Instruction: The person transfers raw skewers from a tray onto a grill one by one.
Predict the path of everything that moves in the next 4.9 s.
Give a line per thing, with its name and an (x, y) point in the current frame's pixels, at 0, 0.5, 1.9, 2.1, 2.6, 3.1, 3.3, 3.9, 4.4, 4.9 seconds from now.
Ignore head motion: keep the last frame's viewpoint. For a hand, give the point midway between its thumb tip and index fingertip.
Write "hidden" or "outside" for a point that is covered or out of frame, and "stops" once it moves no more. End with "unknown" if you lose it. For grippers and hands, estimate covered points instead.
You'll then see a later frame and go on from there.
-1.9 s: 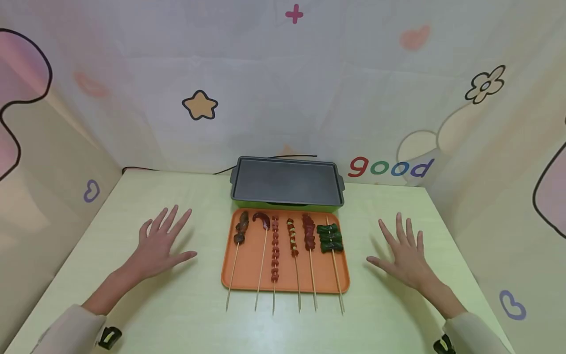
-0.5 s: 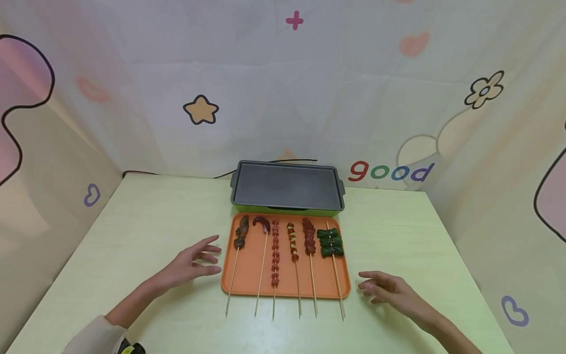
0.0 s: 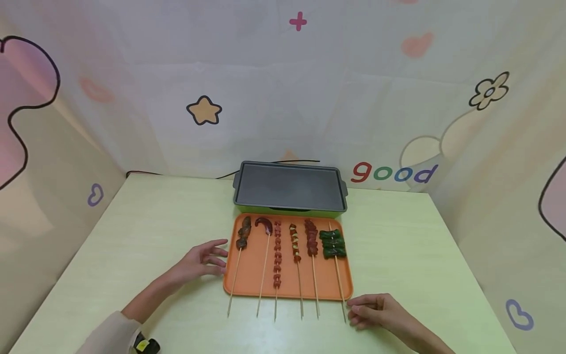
green pepper skewer: (333, 245) (333, 245) (354, 237) (362, 228) (357, 193) (333, 183) (330, 184) stops
right hand: (348, 298) (340, 303) (358, 294) (363, 280) (356, 245) (340, 231) (337, 228) (338, 245) (333, 291) (326, 300)

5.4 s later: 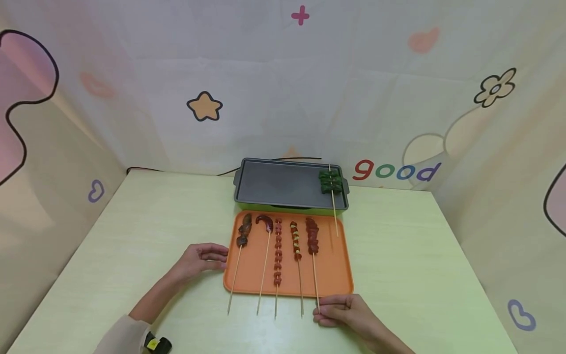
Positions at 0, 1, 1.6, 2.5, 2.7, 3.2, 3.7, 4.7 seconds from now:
red meat chunk skewer: (312, 237) (322, 241) (318, 232) (315, 187) (315, 189) (310, 183) stops
right hand: (320, 297) (322, 303) (323, 303) (315, 244) (313, 241) (316, 230) (316, 231) (309, 297)

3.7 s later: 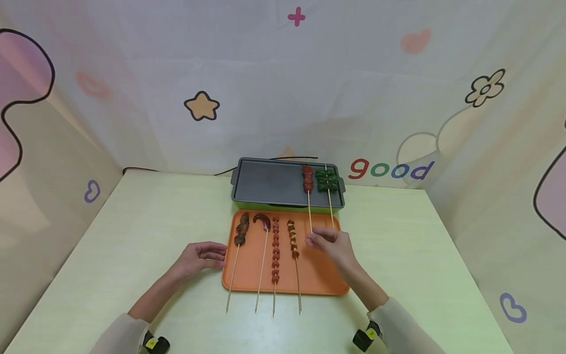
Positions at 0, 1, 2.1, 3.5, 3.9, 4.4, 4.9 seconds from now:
yellow and brown striped skewer: (293, 240) (293, 240) (291, 239) (289, 211) (292, 196) (292, 193) (290, 189)
right hand: (313, 229) (307, 293) (301, 292) (300, 271) (296, 250) (292, 240) (292, 236)

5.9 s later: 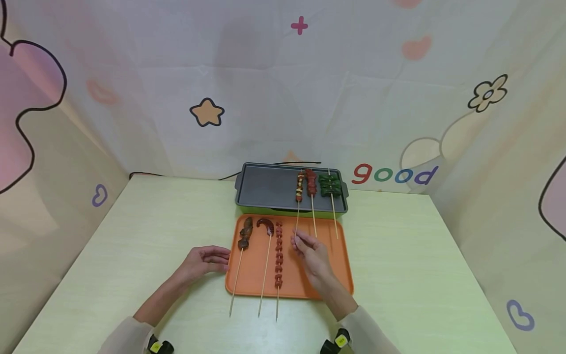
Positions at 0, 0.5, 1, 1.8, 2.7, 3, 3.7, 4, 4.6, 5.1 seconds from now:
brown meat skewer: (245, 234) (245, 234) (245, 234) (245, 234) (245, 234) (246, 234) (243, 235) (226, 226) (227, 190) (252, 183)
left hand: (237, 254) (237, 254) (237, 254) (237, 254) (239, 295) (243, 296) (237, 296) (229, 288) (233, 252) (248, 233)
right hand: (297, 231) (298, 230) (306, 244) (345, 252) stops

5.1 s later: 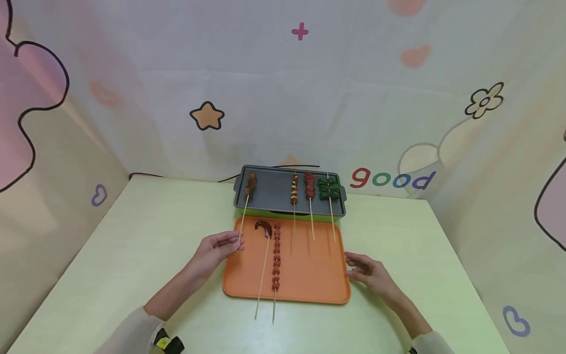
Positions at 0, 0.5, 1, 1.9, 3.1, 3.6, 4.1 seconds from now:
curved octopus tentacle skewer: (267, 228) (267, 228) (267, 228) (267, 228) (267, 227) (265, 227) (269, 204)
left hand: (246, 235) (249, 229) (246, 227) (256, 292) (265, 293) (265, 300) (266, 287)

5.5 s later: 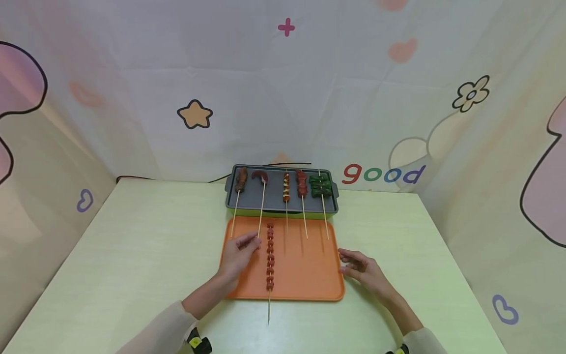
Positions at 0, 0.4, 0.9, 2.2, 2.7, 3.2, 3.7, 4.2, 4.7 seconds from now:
small red sausage skewer: (271, 259) (271, 259) (271, 259) (271, 257) (270, 253) (271, 239) (277, 215) (276, 206) (278, 202)
left hand: (264, 233) (265, 230) (265, 253) (277, 300) (272, 301) (273, 287) (278, 257) (284, 242) (282, 238)

